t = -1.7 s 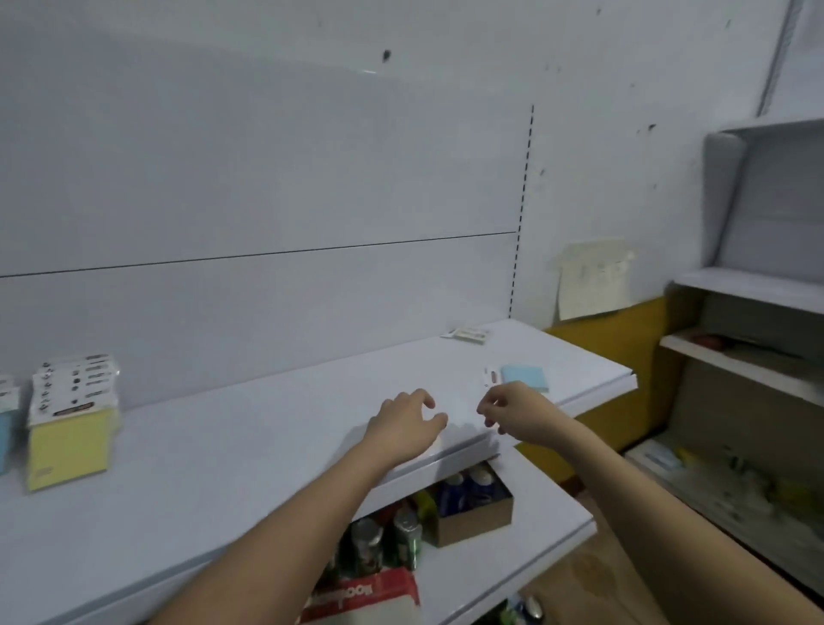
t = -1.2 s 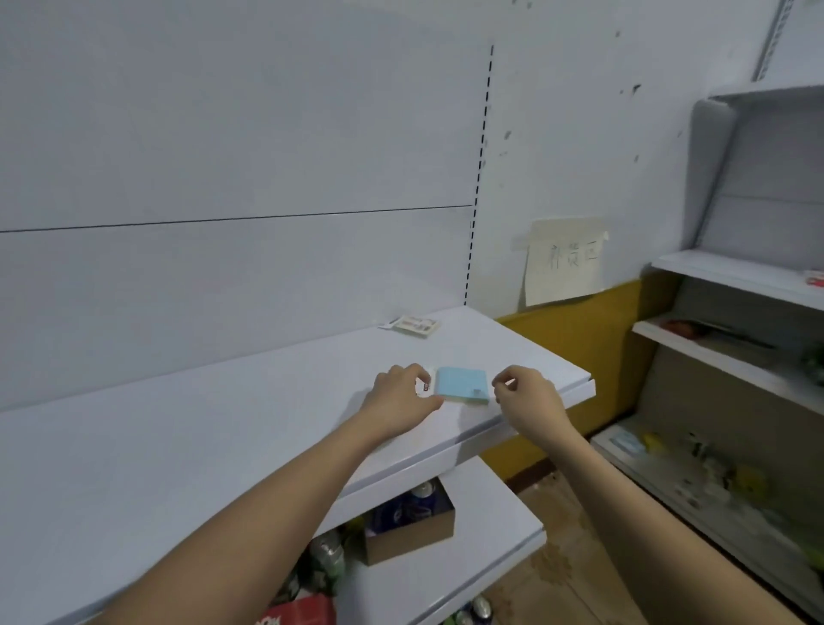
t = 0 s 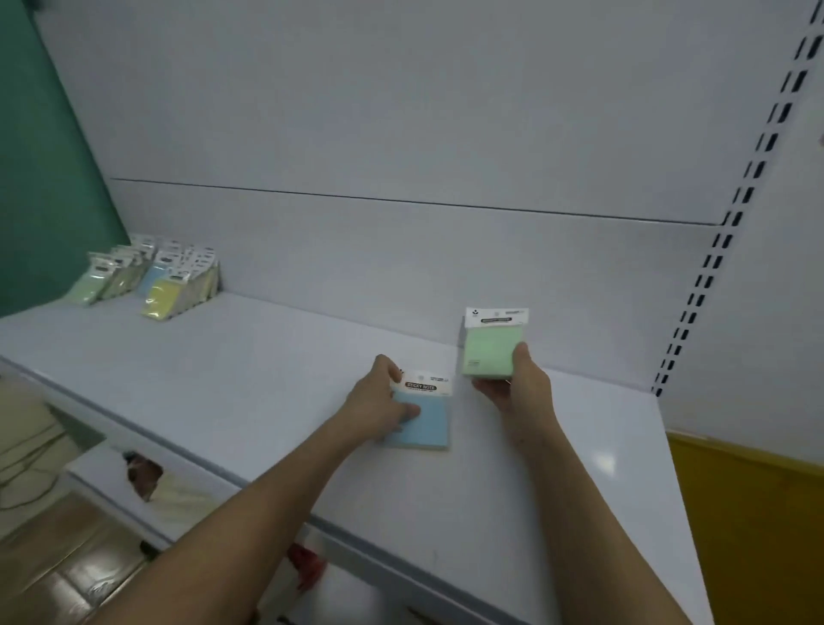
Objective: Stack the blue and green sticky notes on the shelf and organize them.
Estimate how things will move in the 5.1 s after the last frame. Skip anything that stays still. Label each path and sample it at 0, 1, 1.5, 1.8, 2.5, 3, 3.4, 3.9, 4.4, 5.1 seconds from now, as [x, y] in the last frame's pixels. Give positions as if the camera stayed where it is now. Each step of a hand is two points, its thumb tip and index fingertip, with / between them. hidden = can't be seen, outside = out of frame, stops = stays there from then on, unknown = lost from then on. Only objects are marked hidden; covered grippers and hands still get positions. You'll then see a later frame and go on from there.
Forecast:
blue sticky note pack: [421, 412] outside outside [49, 284] [149, 278] stops
green sticky note pack: [493, 344] [86, 317] [117, 301] [139, 273] [176, 277] [111, 248] [62, 278] [69, 287] [107, 270] [120, 272]
row of green sticky note packs: [109, 274] [109, 274] [109, 274] [109, 274] [109, 274] [109, 274] [109, 274] [109, 260] [137, 254] [144, 257]
left hand: [414, 409]/[398, 382] outside outside/[6, 322] [48, 292]/[51, 278] [142, 277]/[151, 269] [88, 258]/[98, 236] [35, 279]/[50, 271] [52, 304]/[76, 266] [99, 259]/[113, 254] [107, 269]/[130, 253]
right hand: [515, 346]/[492, 350] [111, 331]/[109, 322] [135, 317]/[129, 314] [155, 290]/[146, 284] [184, 295]/[185, 284] [126, 260]/[119, 252] [71, 285]/[76, 282] [63, 297]/[94, 278] [101, 279]/[125, 253] [112, 282]/[135, 253]

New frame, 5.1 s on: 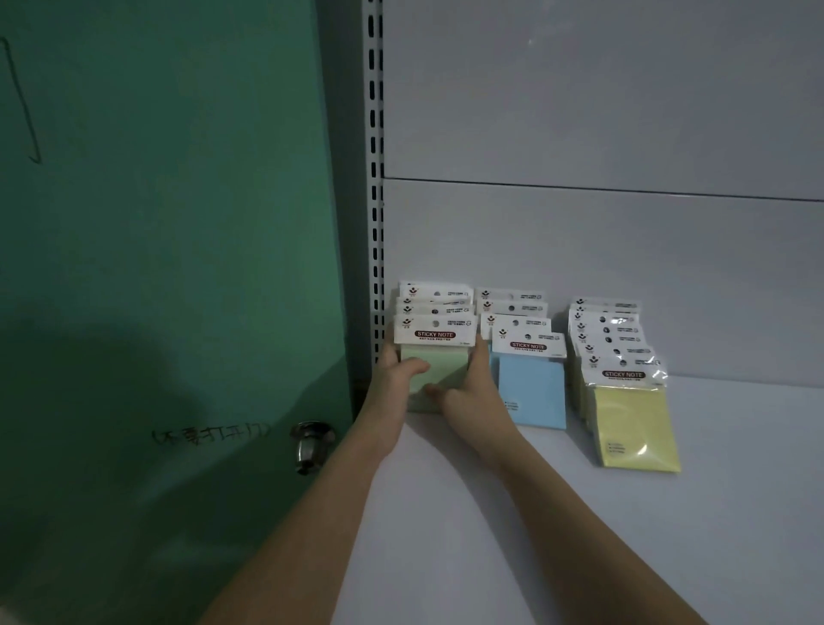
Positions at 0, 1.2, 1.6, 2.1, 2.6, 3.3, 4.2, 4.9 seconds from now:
blue sticky note pack: [530, 383] [530, 383] [530, 383] [535, 379] [523, 351] stops
row of yellow sticky note packs: [622, 387] [622, 387] [622, 387] [622, 387] [622, 387] [622, 387] [622, 387] [642, 395]
left hand: [429, 370]/[426, 327] [430, 363]/[423, 320] [426, 355]/[397, 315] [523, 413]/[512, 340] [511, 386]/[481, 330] [512, 379]/[498, 329] [506, 357]/[484, 328] [681, 488]/[648, 370]
right hand: [432, 394]/[454, 328] [446, 386]/[447, 331] [469, 378]/[462, 354] [555, 413]/[564, 378] [550, 386]/[555, 334] [534, 376]/[544, 330] [528, 381]/[539, 333] [682, 460]/[693, 367]

